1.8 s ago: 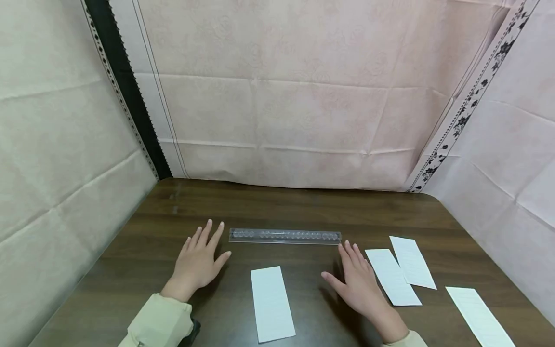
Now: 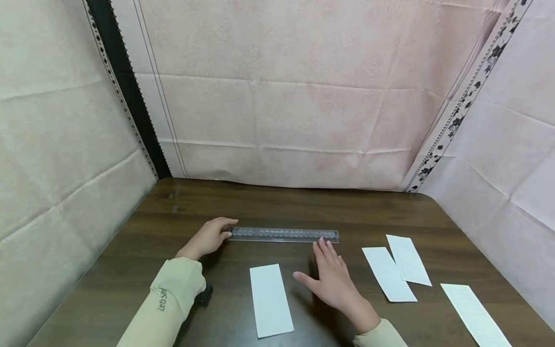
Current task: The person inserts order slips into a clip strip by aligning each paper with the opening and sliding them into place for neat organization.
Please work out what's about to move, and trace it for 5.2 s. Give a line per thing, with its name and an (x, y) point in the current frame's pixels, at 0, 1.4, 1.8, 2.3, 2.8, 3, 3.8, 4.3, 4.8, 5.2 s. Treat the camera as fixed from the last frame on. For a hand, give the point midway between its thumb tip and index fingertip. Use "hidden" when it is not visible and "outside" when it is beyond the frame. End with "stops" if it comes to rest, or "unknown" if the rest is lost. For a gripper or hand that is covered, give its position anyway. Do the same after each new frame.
white paper order slip: (271, 301) (273, 299) (272, 297) (263, 293) (259, 285) (256, 280) (252, 269) (250, 262) (247, 259) (246, 257)
right hand: (303, 257) (271, 286) (269, 288) (263, 285) (259, 277) (260, 274) (260, 267) (257, 263) (254, 261) (252, 259)

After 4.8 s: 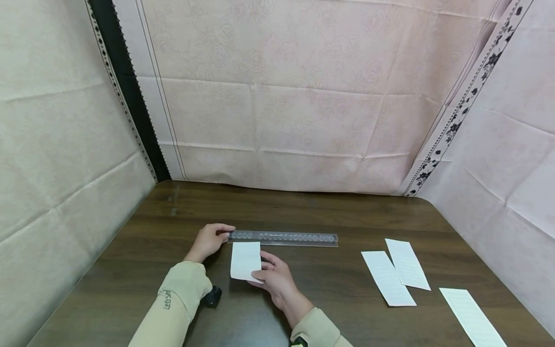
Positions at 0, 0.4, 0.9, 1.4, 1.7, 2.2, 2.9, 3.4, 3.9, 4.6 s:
white paper order slip: (246, 262) (245, 260) (244, 257) (242, 255) (242, 252) (242, 249) (243, 250) (246, 249) stops

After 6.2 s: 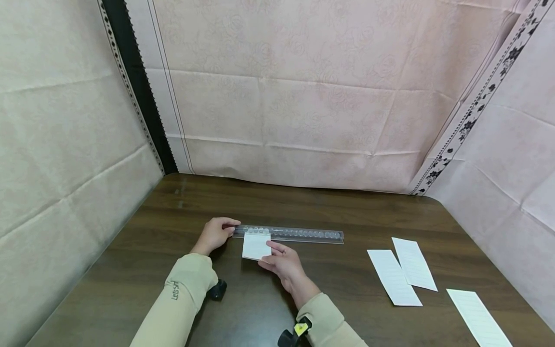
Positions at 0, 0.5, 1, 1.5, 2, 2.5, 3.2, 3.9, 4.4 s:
white paper order slip: (257, 245) (261, 244) (264, 245) (268, 246) (271, 245) (274, 245) (278, 245) (282, 246) (287, 246)
right hand: (262, 251) (266, 251) (270, 252) (273, 252) (276, 252) (279, 252) (283, 252) (287, 252) (292, 252)

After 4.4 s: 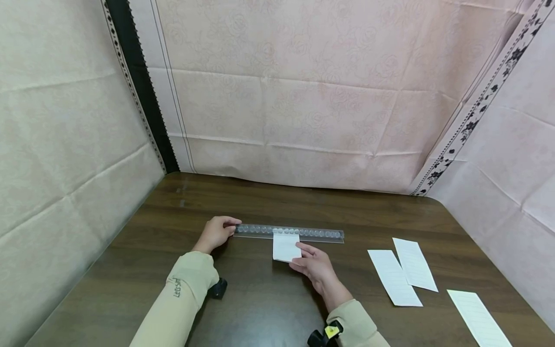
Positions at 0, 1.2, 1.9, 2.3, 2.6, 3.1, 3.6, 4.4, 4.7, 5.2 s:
white paper order slip: (287, 246) (296, 246) (301, 246) (303, 247) (305, 246) (308, 247) (310, 246) (315, 247) (318, 247) (322, 247)
right hand: (292, 252) (302, 253) (307, 253) (310, 253) (310, 253) (313, 253) (317, 253) (322, 253) (325, 253) (330, 253)

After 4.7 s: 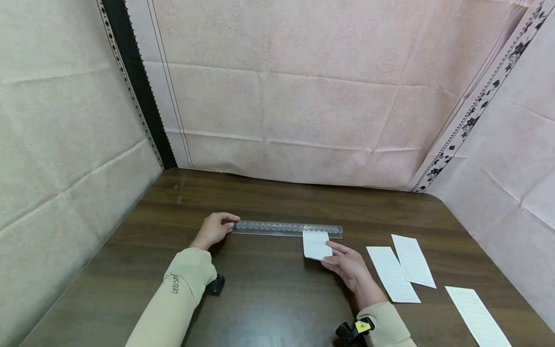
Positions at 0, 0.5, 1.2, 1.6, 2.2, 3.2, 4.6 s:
white paper order slip: (317, 244) (321, 244) (328, 244) (330, 244) (331, 244) (334, 253) (334, 253)
right hand: (324, 250) (328, 250) (336, 250) (339, 250) (340, 250) (352, 245) (384, 260)

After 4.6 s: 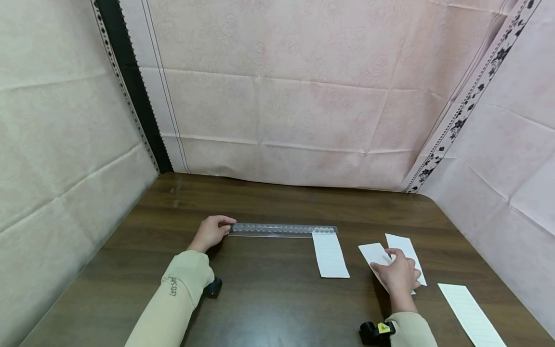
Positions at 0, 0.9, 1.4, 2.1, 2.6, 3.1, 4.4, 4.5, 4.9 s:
white paper order slip: (407, 259) (395, 257) (398, 258) (401, 257) (396, 252) (387, 247) (359, 239) (358, 238) (351, 236)
right hand: (378, 259) (399, 255) (399, 260) (400, 260) (398, 258) (388, 254) (361, 244) (359, 243) (355, 242)

